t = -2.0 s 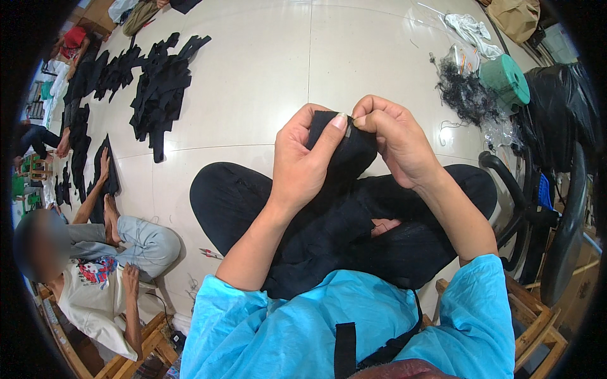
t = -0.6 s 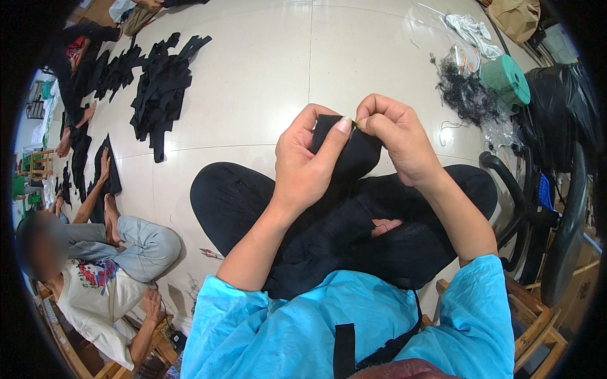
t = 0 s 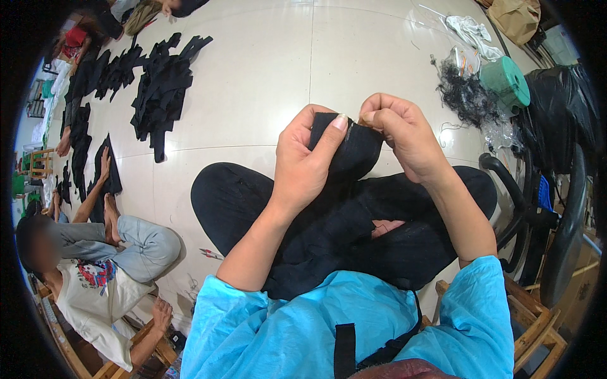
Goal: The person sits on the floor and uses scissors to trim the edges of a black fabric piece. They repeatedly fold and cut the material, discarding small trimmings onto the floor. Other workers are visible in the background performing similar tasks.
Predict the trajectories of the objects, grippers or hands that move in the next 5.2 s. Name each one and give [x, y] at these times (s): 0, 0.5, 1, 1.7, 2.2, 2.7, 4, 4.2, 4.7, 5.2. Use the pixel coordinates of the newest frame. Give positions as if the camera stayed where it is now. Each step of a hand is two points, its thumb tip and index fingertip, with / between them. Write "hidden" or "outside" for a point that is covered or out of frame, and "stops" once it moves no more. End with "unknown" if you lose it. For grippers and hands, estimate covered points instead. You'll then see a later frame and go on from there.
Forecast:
black fabric strip: [353, 152] [353, 152] [354, 154] [353, 155] [354, 156] [355, 155] [359, 156] [364, 158] [359, 159] [356, 155]
thin black thread: hidden hidden hidden hidden hidden hidden [400, 130] [410, 121] [393, 131] [402, 115]
left hand: [343, 119]/[344, 127] [340, 117]/[343, 127] [342, 118]/[345, 127] [342, 119]/[340, 131] [339, 118]/[351, 127] [357, 128]/[356, 133] [372, 152]/[368, 154] [371, 151]/[368, 150] [365, 152]/[363, 148] [361, 147]/[360, 145]
right hand: [367, 114]/[359, 120] [360, 123]/[356, 124] [360, 127]/[355, 127] [359, 125]/[354, 124] [362, 121]/[357, 124] [370, 107]/[362, 109] [427, 71]/[424, 71] [427, 78]/[424, 76] [405, 122]/[440, 127] [435, 66]/[431, 82]

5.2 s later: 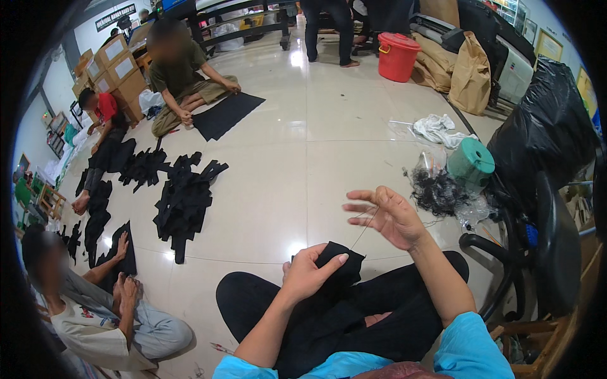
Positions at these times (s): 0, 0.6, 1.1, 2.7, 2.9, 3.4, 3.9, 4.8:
black fabric strip: [341, 263] [337, 271] [340, 268] [337, 257] [335, 258] [334, 251] [325, 259] [328, 247]
thin black thread: [364, 230] [375, 233] [382, 235] hidden hidden [410, 198] [388, 221] [375, 219]
left hand: [343, 257]/[344, 256] [339, 260]/[339, 258] [343, 264]/[341, 265] [330, 279]/[326, 271] [329, 275]/[328, 267] [329, 268]/[326, 261] [321, 261]/[324, 254] [323, 241]/[323, 246]
right hand: [381, 192]/[381, 204] [338, 256]/[352, 251] [395, 211]/[423, 211] [369, 219]/[395, 222] [368, 212]/[391, 220] [431, 162]/[441, 171] [431, 156]/[422, 171] [375, 201]/[400, 205]

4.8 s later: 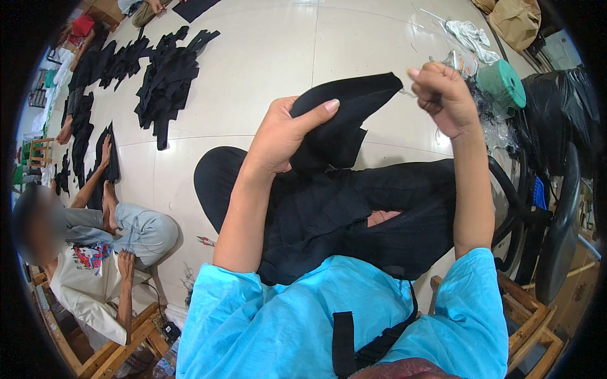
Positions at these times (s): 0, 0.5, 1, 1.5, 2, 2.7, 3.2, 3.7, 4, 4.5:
black fabric strip: [341, 116] [347, 115] [332, 110] [339, 113] [348, 112] [343, 114] [361, 118] [364, 128] [363, 128] [361, 134]
thin black thread: [408, 93] [431, 89] [385, 88] [411, 83] [433, 87] hidden hidden hidden hidden hidden
left hand: [337, 106]/[334, 115] [347, 113]/[342, 124] [324, 104]/[319, 115] [331, 108]/[323, 119] [346, 112]/[338, 124] [336, 123]/[328, 120] [343, 153]/[333, 144] [341, 157]/[332, 147] [340, 158]/[328, 147] [336, 160]/[326, 148]
right hand: [412, 71]/[443, 87] [503, 54]/[504, 64] [397, 80]/[410, 82] [414, 63]/[444, 81] [505, 56]/[502, 61] [393, 98]/[419, 104] [441, 59]/[459, 82] [499, 61]/[505, 73] [519, 56]/[523, 68] [549, 70]/[548, 74]

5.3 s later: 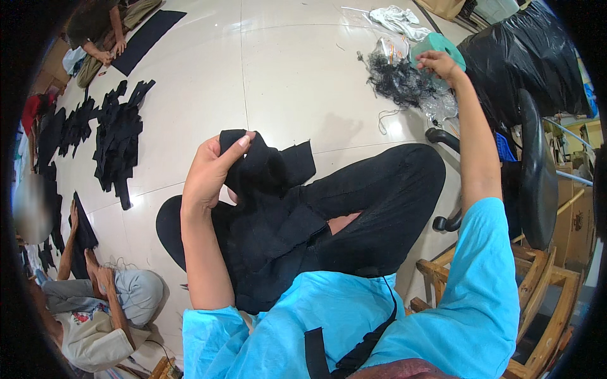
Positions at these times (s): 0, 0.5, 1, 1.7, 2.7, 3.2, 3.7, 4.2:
right hand: [421, 58]/[418, 60] [421, 96]/[420, 91] [416, 73]/[411, 66] [424, 41]/[422, 37] [464, 57]/[455, 48] [442, 52]/[443, 35] [474, 32]/[473, 23] [426, 95]/[424, 94]

